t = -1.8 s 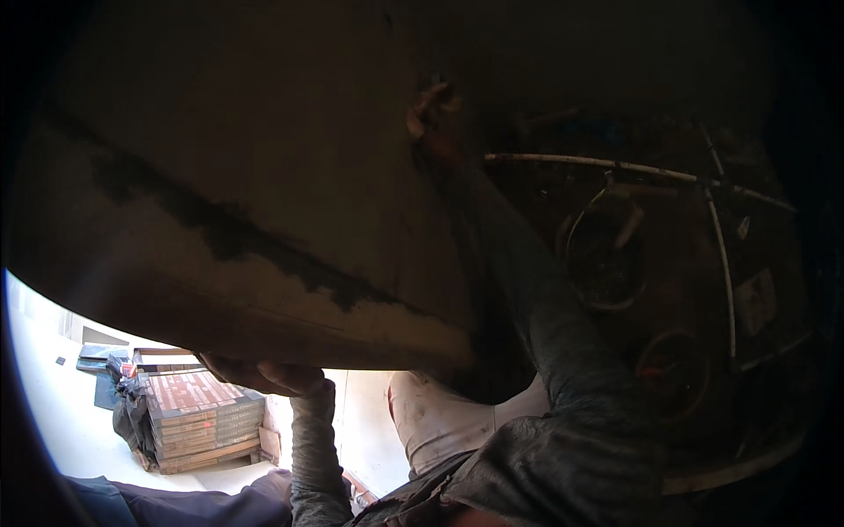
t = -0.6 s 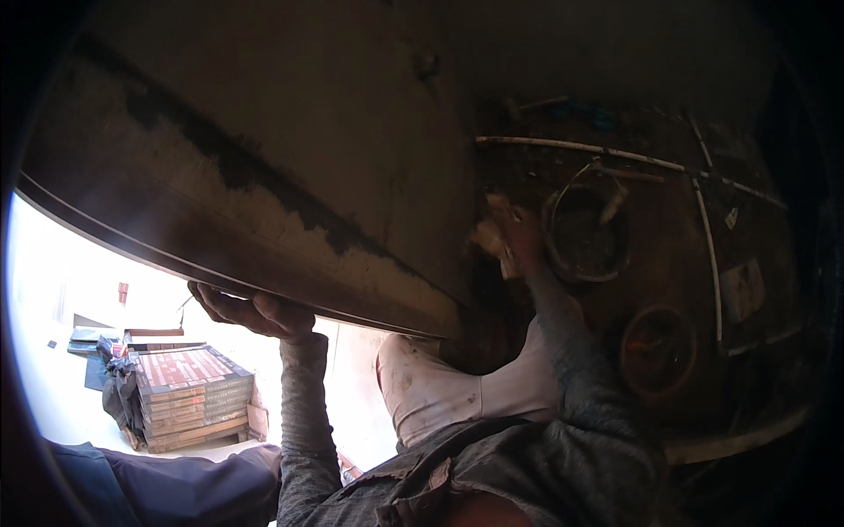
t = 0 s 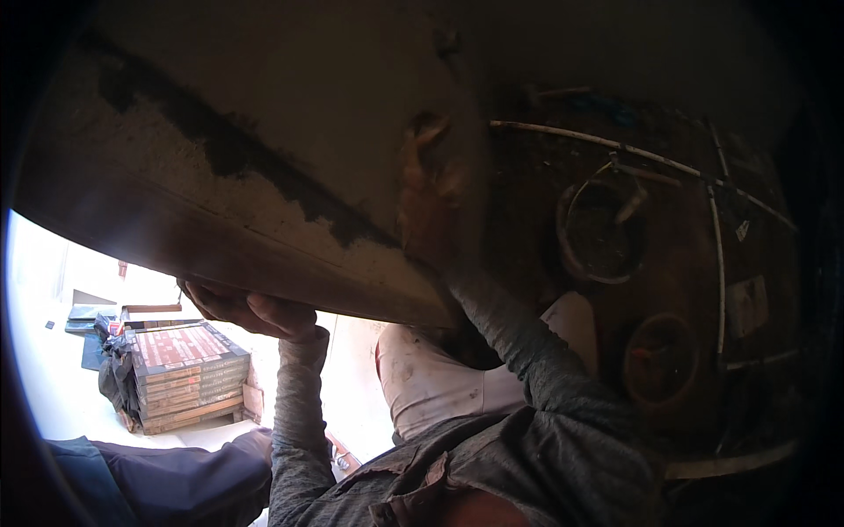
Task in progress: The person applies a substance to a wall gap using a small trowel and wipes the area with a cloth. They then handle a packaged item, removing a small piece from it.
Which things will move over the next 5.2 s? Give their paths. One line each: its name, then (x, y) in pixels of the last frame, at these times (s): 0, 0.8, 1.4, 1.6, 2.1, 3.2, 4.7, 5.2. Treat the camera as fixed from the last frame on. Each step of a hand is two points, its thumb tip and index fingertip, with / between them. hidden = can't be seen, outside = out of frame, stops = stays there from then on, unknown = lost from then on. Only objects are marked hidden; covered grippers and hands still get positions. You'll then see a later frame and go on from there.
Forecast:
pink and yellow checked cloth: (433, 155) (434, 277) (427, 248) (411, 200) (477, 284) (504, 244) (445, 68) (496, 164)
left hand: (256, 298)/(189, 273) (257, 295)/(189, 268) (257, 298)/(189, 270) (267, 289)/(197, 270) (261, 287)/(196, 272) (344, 319)/(306, 292) (245, 281)/(186, 253) (267, 242)/(225, 213)
right hand: (436, 179)/(414, 167) (432, 256)/(425, 249) (420, 263)/(407, 238) (394, 245)/(384, 222) (487, 267)/(481, 269) (552, 204)/(541, 186) (427, 73)/(428, 76) (523, 123)/(509, 114)

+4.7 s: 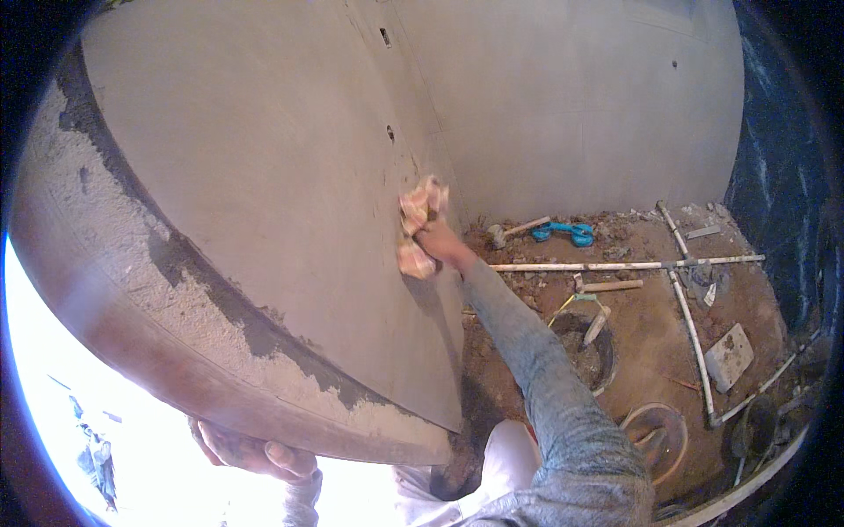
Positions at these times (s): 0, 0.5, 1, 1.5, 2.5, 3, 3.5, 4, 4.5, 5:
pink and yellow checked cloth: (421, 224) (471, 324) (561, 410) (764, 259) hidden hidden hidden hidden hidden hidden
left hand: (277, 439)/(217, 406) (291, 408)/(248, 375) (445, 443)/(437, 420) (458, 505)/(448, 496) (516, 325)/(485, 331) (591, 300)/(571, 309) (683, 230)/(677, 241) (730, 216)/(718, 222) unknown
right hand: (407, 237)/(408, 238) (493, 288)/(481, 280) (583, 401)/(585, 387) (802, 235)/(801, 236) unknown

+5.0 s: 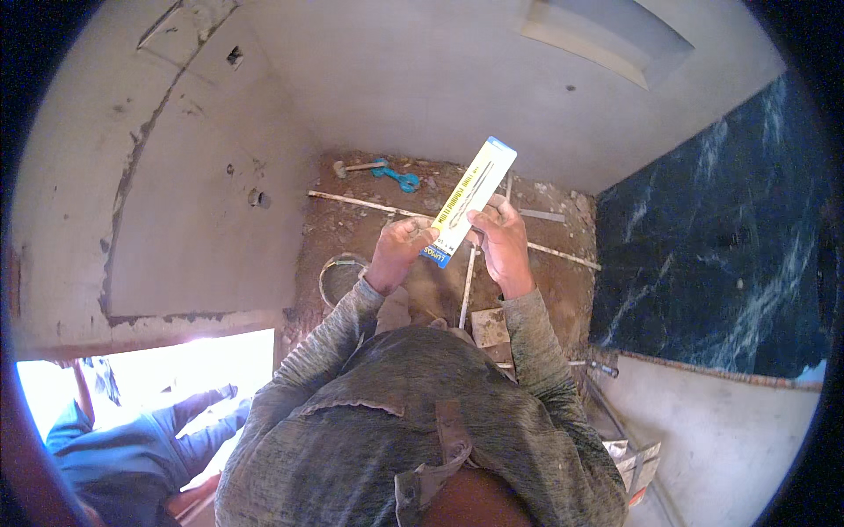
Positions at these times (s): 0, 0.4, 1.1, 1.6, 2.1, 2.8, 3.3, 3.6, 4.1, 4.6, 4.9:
yellow and blue drill bit package: (470, 202) (428, 178) (283, 180) (255, 186) (272, 156) (248, 224) (247, 264) (256, 266) (252, 268) (263, 272) (267, 263)
left hand: (436, 233)/(443, 233) (398, 212)/(395, 204) (296, 211)/(285, 189) (268, 207)/(270, 191) (280, 170)/(290, 161) (251, 233)/(249, 228) (247, 272)/(244, 273) (249, 277)/(248, 274) (271, 313)/(268, 299) (273, 334)/(273, 317) (272, 324)/(272, 310)
right hand: (473, 213)/(478, 199) (423, 188)/(427, 172) (267, 160)/(267, 145) (235, 170)/(237, 152) (253, 133)/(246, 126) (230, 208)/(212, 204) (226, 248)/(211, 253) (228, 246)/(213, 251) (225, 241)/(218, 242) (242, 240)/(228, 229) (253, 229)/(240, 219)

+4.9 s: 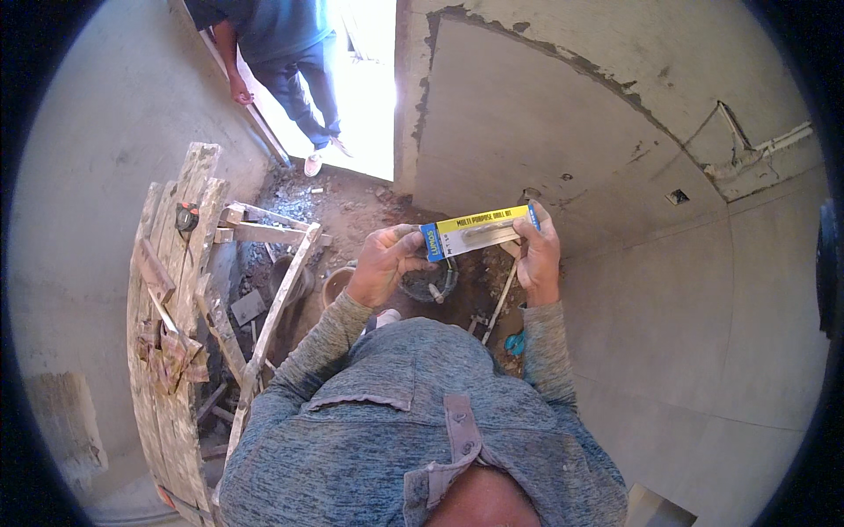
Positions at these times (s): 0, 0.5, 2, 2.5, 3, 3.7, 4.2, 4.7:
yellow and blue drill bit package: (480, 231) (487, 236) (478, 224) (448, 221) (441, 223) (407, 207) (436, 204) (478, 199)
left hand: (416, 234)/(430, 232) (428, 232)/(438, 235) (421, 213)/(423, 220) (398, 203)/(401, 205) (418, 194)/(423, 196) (420, 212)/(418, 210) (433, 211)/(432, 222) (440, 224)/(447, 220)
right hand: (519, 221)/(529, 202) (526, 231)/(534, 211) (512, 223)/(520, 207) (483, 222)/(486, 209) (466, 232)/(469, 224) (432, 209)/(429, 208) (444, 216)/(448, 217) (503, 217)/(493, 221)

